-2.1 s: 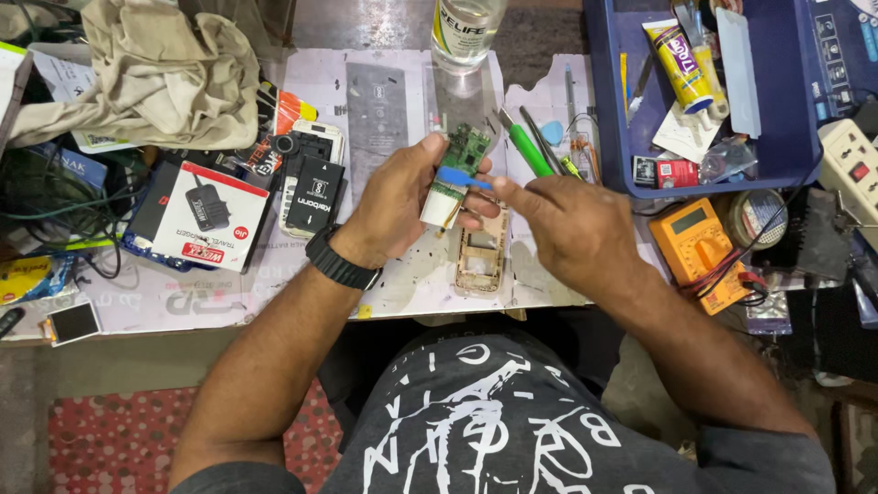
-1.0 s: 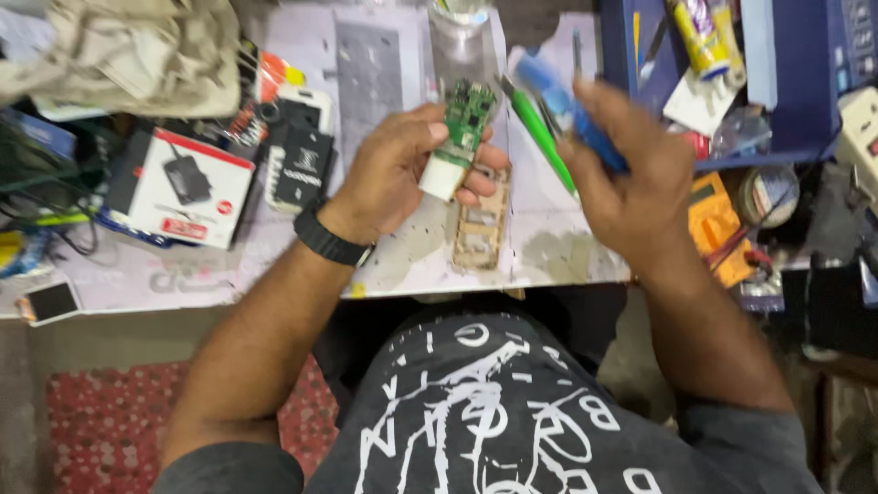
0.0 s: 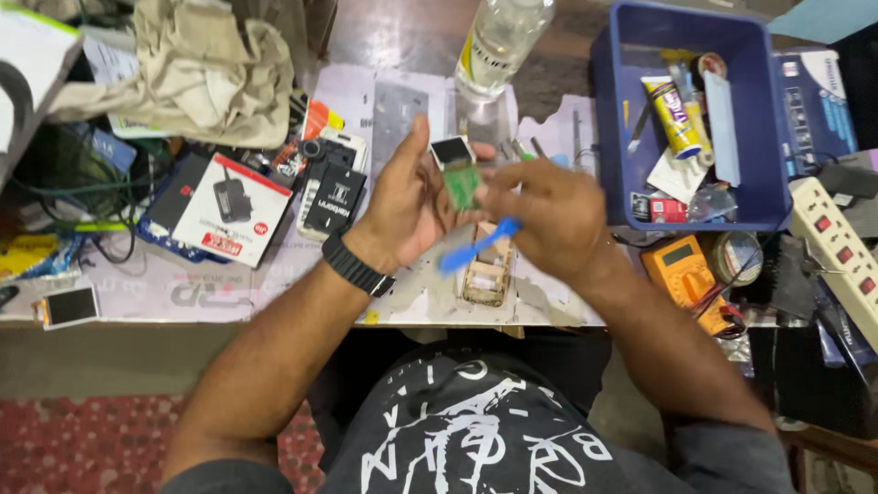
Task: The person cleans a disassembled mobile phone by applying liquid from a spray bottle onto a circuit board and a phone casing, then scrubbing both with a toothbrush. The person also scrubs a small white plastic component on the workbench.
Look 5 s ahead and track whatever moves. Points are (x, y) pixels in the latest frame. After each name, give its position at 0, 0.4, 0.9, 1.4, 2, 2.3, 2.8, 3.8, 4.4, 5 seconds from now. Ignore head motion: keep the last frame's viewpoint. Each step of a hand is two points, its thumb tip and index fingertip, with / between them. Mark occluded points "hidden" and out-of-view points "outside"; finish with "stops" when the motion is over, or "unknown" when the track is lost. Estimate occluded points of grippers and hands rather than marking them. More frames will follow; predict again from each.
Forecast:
green phone circuit board with screen: (458, 173) (441, 184) (426, 182) (445, 171) (439, 176) (439, 179) (436, 179) (434, 179) (430, 184) (425, 184)
blue toothbrush: (491, 239) (523, 245) (485, 214) (470, 221) (469, 209) (472, 207) (461, 216) (473, 214) (477, 220) (473, 212)
left hand: (411, 122)/(482, 156) (408, 122)/(463, 142) (383, 120)/(447, 135) (406, 119)/(468, 124) (396, 129)/(452, 124) (398, 131)/(450, 127) (388, 128)/(446, 127) (386, 128)/(443, 129) (387, 122)/(433, 127) (384, 123)/(430, 127)
right hand: (487, 198)/(484, 190) (498, 239)/(499, 222) (514, 246)/(493, 206) (509, 262)/(480, 216) (497, 259)/(477, 207) (499, 251)/(479, 206) (490, 273)/(472, 218) (505, 265)/(482, 216) stops

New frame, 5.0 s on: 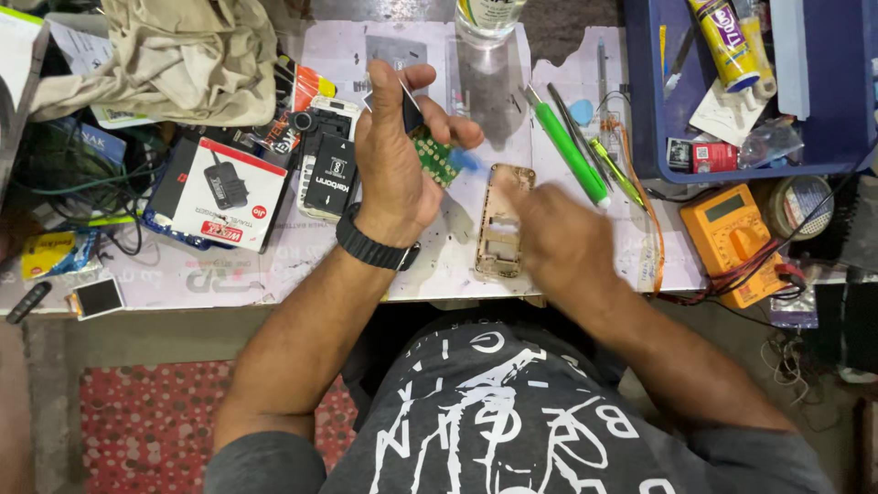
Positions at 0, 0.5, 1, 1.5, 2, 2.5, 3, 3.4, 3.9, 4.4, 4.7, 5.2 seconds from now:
green phone circuit board with screen: (427, 141) (430, 139) (433, 134) (429, 132) (427, 132) (422, 135) (418, 136) (413, 132) (413, 104) (404, 86) stops
blue toothbrush: (483, 170) (467, 195) (472, 167) (458, 178) (473, 150) (468, 158) (461, 175) (479, 176) (598, 170) stops
clear spray bottle: (490, 14) (490, 14) (490, 14) (490, 14) (490, 14) (490, 14) (490, 14) (490, 14) (490, 14) outside outside outside
left hand: (370, 74)/(431, 75) (376, 72)/(437, 77) (381, 75)/(445, 79) (371, 73)/(440, 81) (362, 79)/(437, 82) (358, 79)/(433, 81) (353, 74)/(431, 79) (350, 71)/(420, 79) (348, 44)/(418, 47) (324, 32)/(402, 29) (329, 27)/(402, 23) (338, 32)/(409, 31)
right hand: (521, 223)/(494, 177) (516, 227)/(481, 184) (513, 217)/(485, 172) (504, 222)/(475, 177) (505, 209)/(476, 159) (500, 211)/(476, 162) (505, 225)/(477, 174) (518, 218)/(488, 174) (549, 78)/outside outside (512, 21)/outside outside

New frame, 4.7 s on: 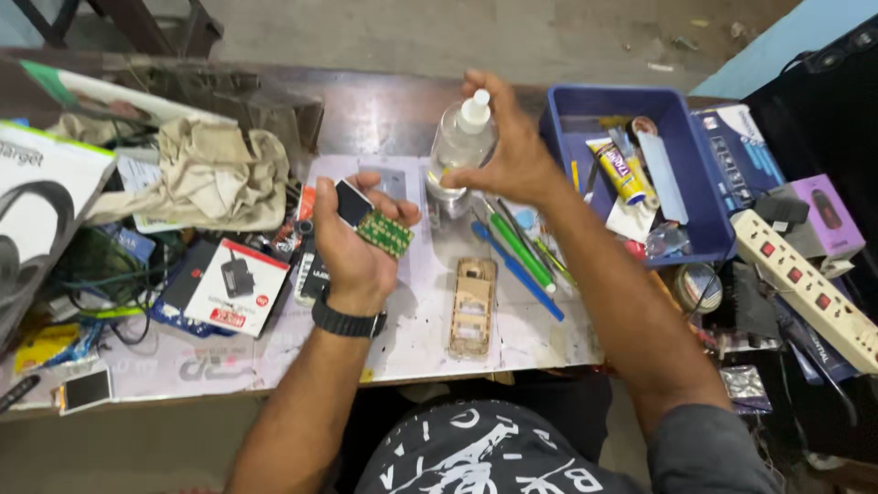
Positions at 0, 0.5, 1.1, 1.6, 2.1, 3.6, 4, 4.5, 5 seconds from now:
green phone circuit board with screen: (370, 221) (373, 221) (371, 216) (380, 216) (386, 216) (389, 221) stops
clear spray bottle: (460, 148) (455, 149) (511, 268) (474, 279) (449, 283) (451, 278) (491, 271) (500, 242) (448, 288)
left hand: (315, 182)/(369, 178) (322, 185)/(374, 183) (311, 177)/(374, 174) (327, 175)/(385, 173) (329, 180)/(393, 178) (320, 186)/(401, 180) (312, 188)/(413, 177) (308, 193)/(413, 179) (312, 192)/(404, 177)
right hand: (446, 174)/(474, 71) (440, 149)/(484, 100) (546, 252)/(505, 145) (457, 299)/(467, 221) (436, 303)/(422, 231) (436, 287)/(431, 227) (472, 276)/(484, 191) (489, 238)/(517, 166) (435, 306)/(419, 237)

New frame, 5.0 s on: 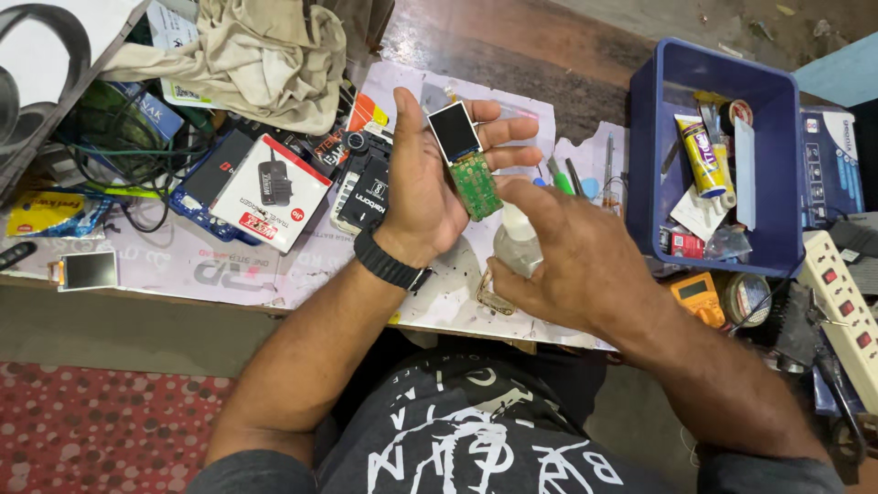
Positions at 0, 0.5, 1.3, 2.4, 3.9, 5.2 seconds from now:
blue toothbrush: (575, 186) (575, 186) (575, 186) (575, 186) (547, 237) (487, 194)
clear spray bottle: (517, 250) (512, 236) (579, 305) (638, 172) (562, 66) (562, 66)
left hand: (389, 98)/(495, 111) (383, 98)/(486, 110) (393, 97)/(496, 109) (379, 96)/(509, 117) (352, 104)/(478, 100) (396, 102)/(479, 101)
right hand: (493, 264)/(504, 184) (489, 250)/(507, 173) (609, 278)/(576, 169) (613, 151)/(715, 75) (543, 255)/(556, 232) (503, 236)/(498, 202)

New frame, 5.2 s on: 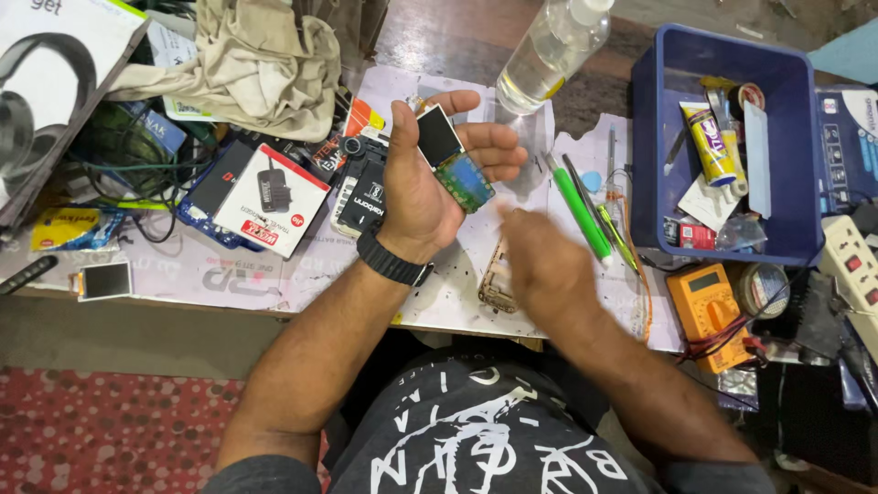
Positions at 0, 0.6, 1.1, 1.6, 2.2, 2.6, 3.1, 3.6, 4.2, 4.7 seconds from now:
blue toothbrush: (483, 193) (490, 247) (520, 219) (486, 192) (482, 197) (485, 193) (501, 206) (503, 214) (484, 231) (468, 217)
left hand: (389, 106)/(474, 100) (385, 109)/(463, 100) (371, 116)/(468, 103) (376, 112)/(469, 104) (373, 110)/(468, 106) (374, 108)/(471, 105) (388, 109)/(475, 105) (388, 110)/(475, 105) (387, 105)/(477, 103) (381, 101)/(470, 104)
right hand: (502, 234)/(496, 200) (499, 271)/(486, 234) (521, 257)/(512, 224) (504, 241)/(496, 209) (509, 235)/(496, 199) (508, 231)/(502, 199) (517, 243)/(511, 205) (523, 258)/(513, 228) (508, 260)/(497, 223) (493, 258)/(484, 219)

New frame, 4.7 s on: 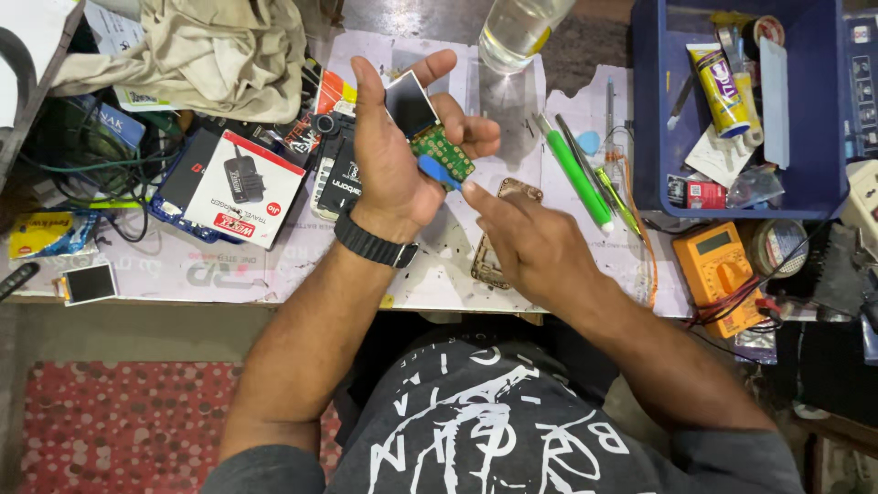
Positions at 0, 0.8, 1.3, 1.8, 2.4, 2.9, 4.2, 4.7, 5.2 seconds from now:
blue toothbrush: (460, 188) (458, 175) (478, 157) (462, 166) (457, 151) (454, 119) (447, 187) (480, 176) (481, 172)
left hand: (349, 66)/(453, 61) (338, 73)/(456, 58) (342, 71)/(457, 56) (342, 69)/(457, 56) (357, 71)/(476, 78) (360, 65)/(480, 76) (341, 71)/(453, 75) (341, 71)/(450, 75) (355, 71)/(471, 83)
right hand: (489, 231)/(473, 189) (502, 216)/(484, 179) (500, 219)/(482, 173) (490, 212)/(479, 170) (490, 191)/(480, 141) (467, 194)/(460, 138) (491, 228)/(468, 180) (512, 221)/(491, 176) (509, 218)/(495, 180)

